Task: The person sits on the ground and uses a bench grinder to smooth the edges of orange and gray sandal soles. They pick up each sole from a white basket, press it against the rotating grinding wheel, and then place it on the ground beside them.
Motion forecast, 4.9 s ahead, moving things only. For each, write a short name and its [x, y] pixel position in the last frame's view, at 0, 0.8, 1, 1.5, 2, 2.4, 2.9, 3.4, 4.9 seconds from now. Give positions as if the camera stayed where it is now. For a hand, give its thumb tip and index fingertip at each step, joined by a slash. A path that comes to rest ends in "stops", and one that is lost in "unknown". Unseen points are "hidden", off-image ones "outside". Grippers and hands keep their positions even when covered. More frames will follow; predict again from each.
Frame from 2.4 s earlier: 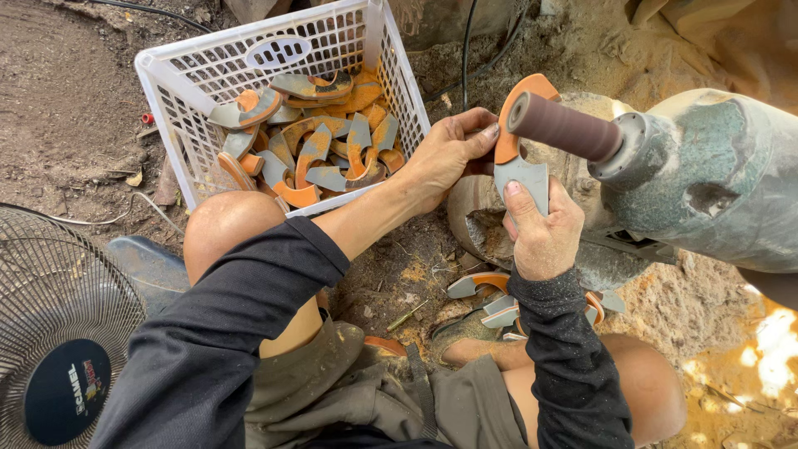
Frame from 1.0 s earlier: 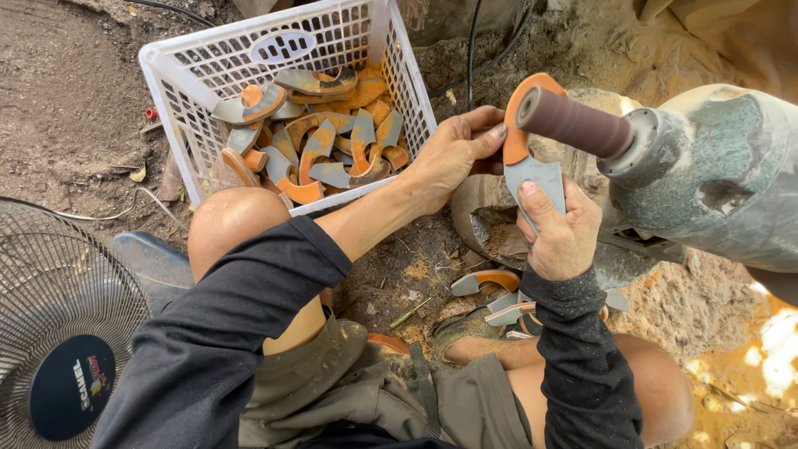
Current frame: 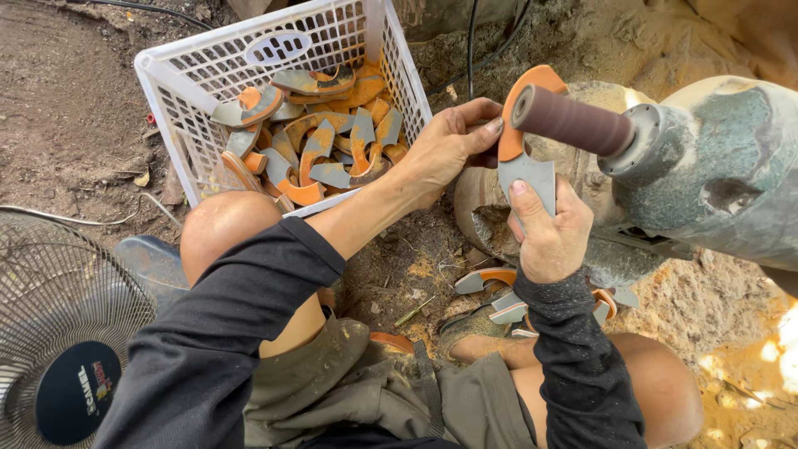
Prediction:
orange and gray curved sole piece: [515, 152] [512, 165] [524, 143] [516, 152] [489, 170] [500, 146] [524, 123] [508, 172] [505, 185]
left hand: [501, 122]/[517, 123] [495, 142]/[512, 142] [510, 117]/[526, 113] [502, 131]/[516, 129] [492, 90]/[501, 98] [503, 59]/[521, 63] [531, 27]/[554, 29] [514, 86]/[533, 96] [515, 97]/[537, 118]
right hand: [520, 186]/[516, 180] [521, 197]/[517, 197] [526, 171]/[533, 164] [516, 188]/[525, 184] [479, 205]/[498, 207] [514, 169]/[484, 150] [534, 154]/[505, 134] [510, 192]/[490, 164] [505, 199]/[488, 170]

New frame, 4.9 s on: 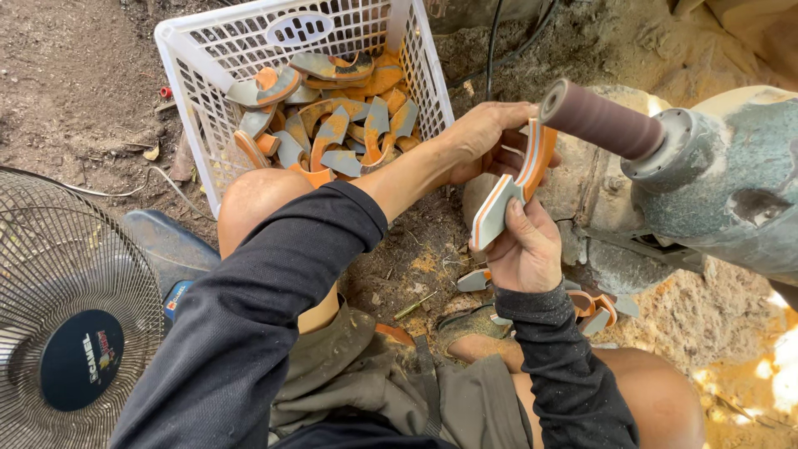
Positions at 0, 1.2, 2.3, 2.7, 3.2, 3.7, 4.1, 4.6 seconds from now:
orange and gray curved sole piece: [520, 187] [515, 183] [546, 124] [532, 153] [525, 182] [533, 152] [536, 185] [500, 192]
left hand: [536, 101]/[555, 123] [529, 110]/[545, 126] [556, 56]/[574, 67] [533, 89]/[543, 103] [511, 122]/[525, 134] [524, 94]/[539, 97] [517, 126]/[527, 132] [510, 137]/[528, 128]
right hand: [520, 201]/[504, 171] [524, 199]/[489, 185] [537, 162]/[554, 161] [536, 185]/[547, 190] [539, 210]/[543, 209] [554, 177]/[554, 178] [565, 207]/[558, 208] [483, 211]/[494, 186]

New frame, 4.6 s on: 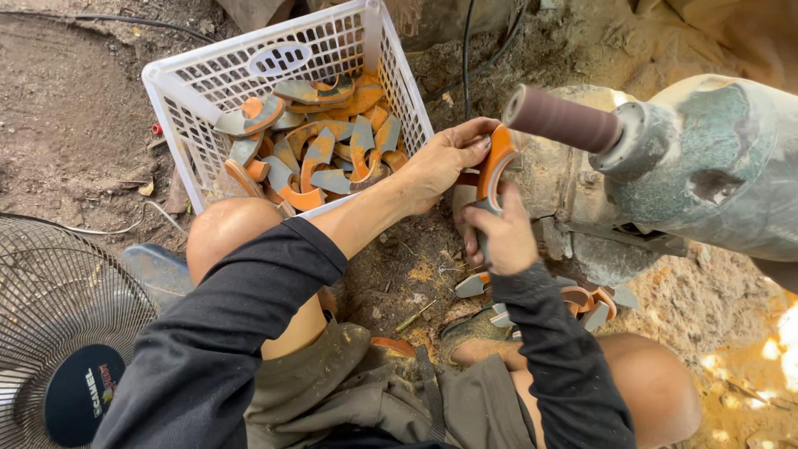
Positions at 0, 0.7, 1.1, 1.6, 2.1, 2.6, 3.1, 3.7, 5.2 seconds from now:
orange and gray curved sole piece: [487, 193] [507, 164] [510, 178] [498, 148] [551, 96] [558, 94] [557, 94] [538, 104] [485, 142]
left hand: [492, 139]/[510, 129] [518, 111]/[531, 112] [515, 146]/[530, 131] [496, 116]/[514, 117] [523, 109]/[540, 102] [533, 105]/[548, 98] [533, 107]/[546, 104] [520, 117]/[535, 109] [478, 134]/[481, 138]
right hand: [471, 213]/[481, 188] [489, 186]/[493, 175] [484, 208]/[490, 193] [471, 189]/[478, 196] [489, 143]/[494, 157] [493, 131]/[498, 146] [495, 142]/[499, 153] [498, 162]/[499, 148] [515, 157]/[510, 158]

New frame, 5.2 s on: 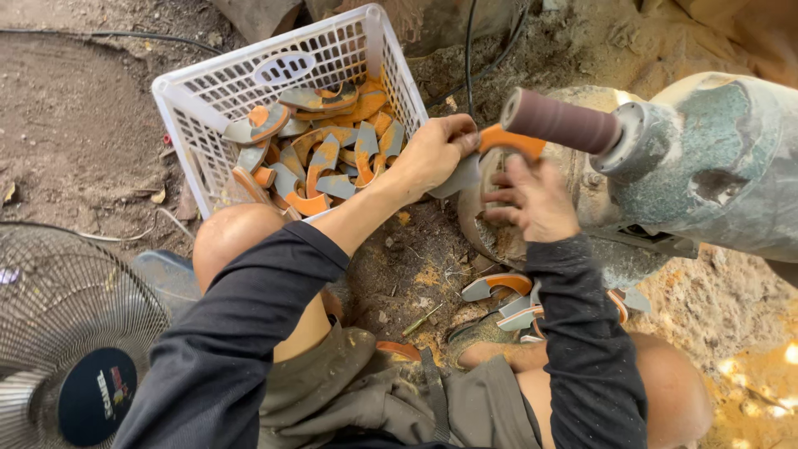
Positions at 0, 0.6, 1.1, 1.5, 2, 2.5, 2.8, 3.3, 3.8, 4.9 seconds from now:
orange and gray curved sole piece: [484, 147] [498, 135] [519, 168] [522, 148] [522, 146] [515, 153] [514, 155] [523, 143] [516, 153] [520, 157]
left hand: [477, 139]/[480, 142] [457, 109]/[461, 92] [525, 121]/[536, 103] [527, 106]/[535, 93] [525, 104]/[534, 93] [518, 111]/[522, 103] [521, 113]/[529, 104] [520, 97]/[534, 92] [523, 109]/[532, 103] [522, 118]/[531, 105]
right hand: [513, 161]/[509, 162] [521, 181]/[522, 172] [494, 171]/[496, 185] [496, 153]/[496, 172] [496, 154]/[495, 172] [488, 159]/[490, 174] [486, 161]/[490, 185] [495, 145]/[491, 158] [486, 161]/[488, 182] [488, 170]/[493, 191]

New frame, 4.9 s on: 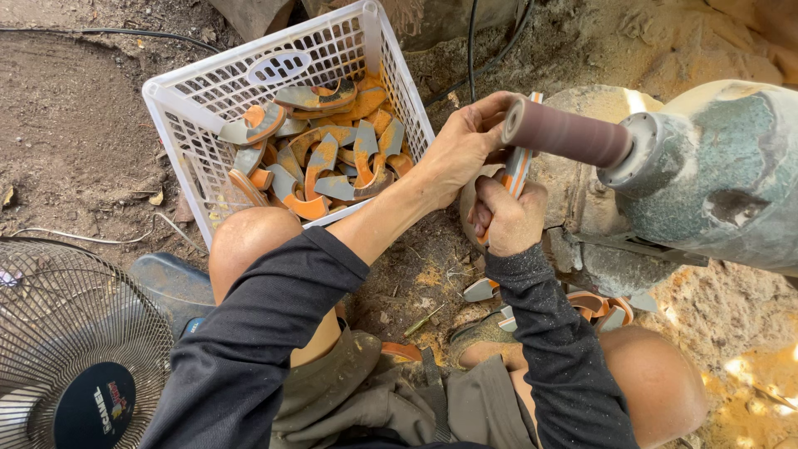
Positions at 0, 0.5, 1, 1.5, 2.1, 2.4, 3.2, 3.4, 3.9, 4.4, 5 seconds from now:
orange and gray curved sole piece: [517, 168] [511, 213] [511, 182] [513, 159] [504, 202] [515, 167] [514, 185] [510, 207] [491, 197] [510, 159] [514, 154]
left hand: [519, 128]/[529, 113] [512, 170]/[532, 152] [515, 133]/[526, 111] [511, 109]/[524, 94] [500, 153]/[517, 142] [511, 115]/[526, 107] [510, 132]/[528, 122] [506, 158]/[524, 143] [489, 139]/[511, 142] [510, 102]/[531, 95] [514, 92]/[531, 85]
right hand: [484, 183]/[489, 205] [476, 224]/[478, 246] [485, 183]/[485, 194] [487, 168]/[494, 181] [475, 213]/[471, 229] [496, 181]/[501, 196] [493, 198]/[499, 211] [486, 217]/[487, 230] [514, 169]/[477, 185] [529, 136]/[501, 149] [538, 131]/[502, 142]

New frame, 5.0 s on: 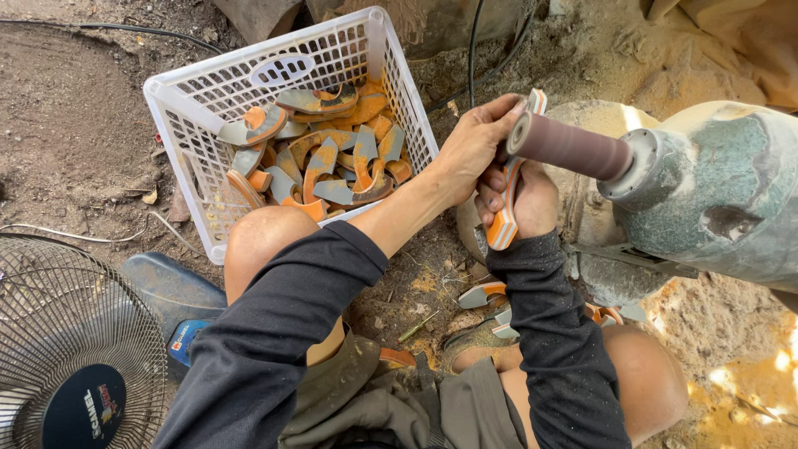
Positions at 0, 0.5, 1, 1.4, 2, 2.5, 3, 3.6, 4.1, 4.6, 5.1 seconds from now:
orange and gray curved sole piece: [514, 168] [500, 202] [496, 225] [508, 192] [522, 167] [518, 220] [522, 258] [509, 212] [507, 192] [510, 189] [500, 226]
left hand: [517, 109]/[532, 102] [509, 144]/[529, 145] [498, 165]/[523, 164] [505, 129]/[532, 133] [515, 109]/[534, 103] [509, 166]/[535, 166] [535, 209]/[549, 202] [509, 168]/[521, 152] [509, 144]/[521, 131] [516, 139]/[529, 131] [517, 177]/[531, 159]
right hand: [538, 147]/[503, 156] [528, 177]/[491, 191] [522, 203]/[493, 211] [534, 171]/[510, 172] [535, 152]/[517, 153] [536, 200]/[515, 197] [541, 233]/[508, 241] [528, 198]/[496, 214] [522, 174]/[496, 183] [520, 177]/[496, 182] [521, 212]/[487, 230]

